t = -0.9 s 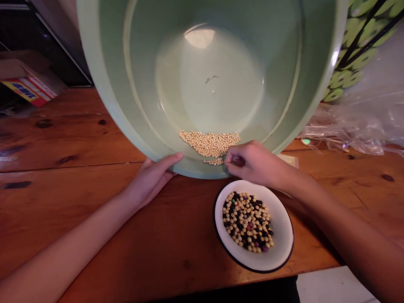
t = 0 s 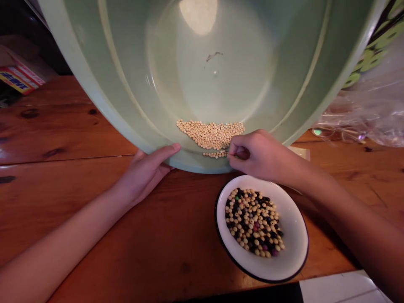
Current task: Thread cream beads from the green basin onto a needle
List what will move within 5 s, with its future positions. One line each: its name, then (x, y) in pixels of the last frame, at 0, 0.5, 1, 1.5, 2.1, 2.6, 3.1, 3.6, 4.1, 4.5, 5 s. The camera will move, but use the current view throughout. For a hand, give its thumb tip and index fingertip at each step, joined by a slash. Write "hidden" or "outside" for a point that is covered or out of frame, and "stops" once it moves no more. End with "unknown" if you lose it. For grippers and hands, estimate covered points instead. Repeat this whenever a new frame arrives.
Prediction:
green plastic basin: (212, 42) (212, 43) (212, 43) (215, 18) (216, 38) (185, 82) (108, 129) (144, 141) (137, 135) (93, 151) (61, 219)
thin needle: (219, 151) (220, 150) (215, 151) (245, 131) (301, 161) hidden hidden hidden hidden hidden hidden
left hand: (177, 148)/(174, 124) (178, 148)/(176, 126) (177, 148)/(176, 125) (180, 146)/(180, 132) (181, 145)/(179, 132) (154, 159)/(153, 139) (87, 215)/(88, 180) (44, 281)/(61, 235) (44, 246)/(61, 237) unknown
right hand: (234, 159)/(236, 163) (233, 159)/(237, 162) (231, 154)/(231, 159) (246, 135)/(224, 122) (272, 133)/(283, 144) (268, 179)/(279, 197) (283, 228)/(282, 242) (289, 208)/(287, 224) (305, 155)/(296, 166) (295, 135)/(290, 146) (278, 138)/(273, 146)

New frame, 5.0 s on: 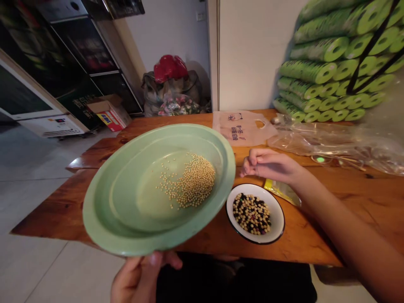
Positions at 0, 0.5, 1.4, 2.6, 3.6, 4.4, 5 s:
green plastic basin: (160, 189) (166, 199) (163, 200) (160, 148) (162, 146) (159, 146) (158, 146)
handful of cream beads: hidden hidden hidden (177, 153) hidden hidden (231, 167)
right hand: (256, 161)/(256, 165) (257, 158)/(256, 161) (237, 158)/(236, 162) (201, 144)/(200, 148) (192, 146)/(197, 143) (189, 143)/(193, 142) (265, 129)/(256, 131)

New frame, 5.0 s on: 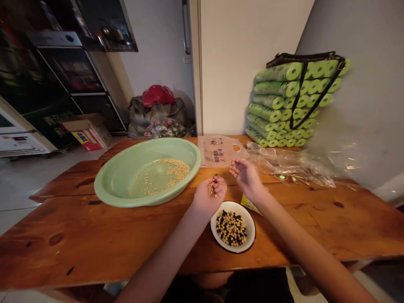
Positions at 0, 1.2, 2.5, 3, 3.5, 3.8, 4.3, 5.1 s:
handful of cream beads: (213, 187) (214, 183) (210, 183) (209, 182) stops
left hand: (215, 169)/(221, 171) (215, 174)/(219, 167) (210, 174)/(215, 165) (209, 174)/(214, 165) (204, 172)/(209, 163) (204, 172)/(209, 163) (205, 172)/(212, 163) (210, 174)/(216, 166)
right hand: (238, 155)/(232, 156) (236, 165)/(236, 168) unknown

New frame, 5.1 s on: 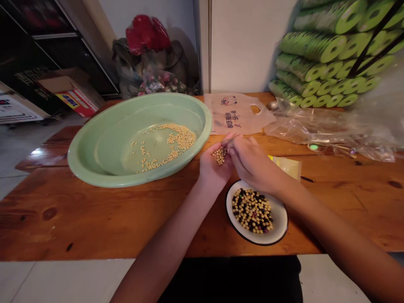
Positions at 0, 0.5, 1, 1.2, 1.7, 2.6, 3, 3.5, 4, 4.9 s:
thin needle: hidden (238, 134) (235, 136) hidden hidden (254, 132) (238, 170) (232, 177) stops
handful of cream beads: (219, 156) (221, 156) (222, 158) (221, 159) (220, 158) (218, 166) (222, 180) (221, 187) stops
left hand: (224, 144)/(232, 133) (226, 142)/(232, 130) (217, 141)/(233, 133) (218, 141)/(234, 132) (217, 141)/(232, 131) (219, 147)/(231, 137) (227, 159)/(244, 152) (223, 163)/(244, 156) stops
right hand: (231, 152)/(231, 158) (239, 140)/(237, 147) (234, 146)/(229, 153) (228, 155)/(226, 160) (232, 153)/(230, 159) (252, 136)/(247, 131) (245, 170)/(238, 170) (241, 181)/(235, 184) stops

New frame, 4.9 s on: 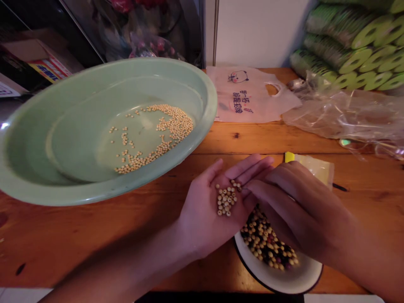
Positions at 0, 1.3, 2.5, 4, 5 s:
thin needle: (242, 189) (238, 182) hidden (256, 193) (252, 186)
handful of cream beads: (227, 199) (226, 197) (216, 183) (224, 197) (224, 194)
left hand: (230, 164)/(261, 156) (229, 164)/(258, 155) (220, 157)/(240, 147) (226, 169)/(252, 149) (228, 161)/(253, 150)
right hand: (260, 197)/(249, 199) (263, 193)/(241, 186) (291, 174)/(296, 202) (260, 197)/(250, 199) (265, 207)/(251, 197)

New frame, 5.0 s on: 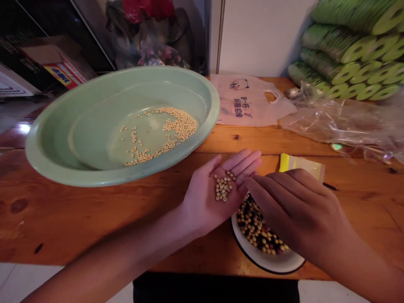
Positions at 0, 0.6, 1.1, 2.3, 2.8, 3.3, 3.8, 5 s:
thin needle: (247, 178) (246, 191) (246, 189) (240, 183) (272, 172) (255, 176) (243, 178) (241, 180)
right hand: (258, 195)/(247, 188) (255, 195)/(245, 198) (250, 190)/(256, 205) (254, 189)/(242, 179) (277, 175)/(262, 170) (272, 224)/(267, 236) (258, 183)/(248, 184) (251, 186)/(246, 185)

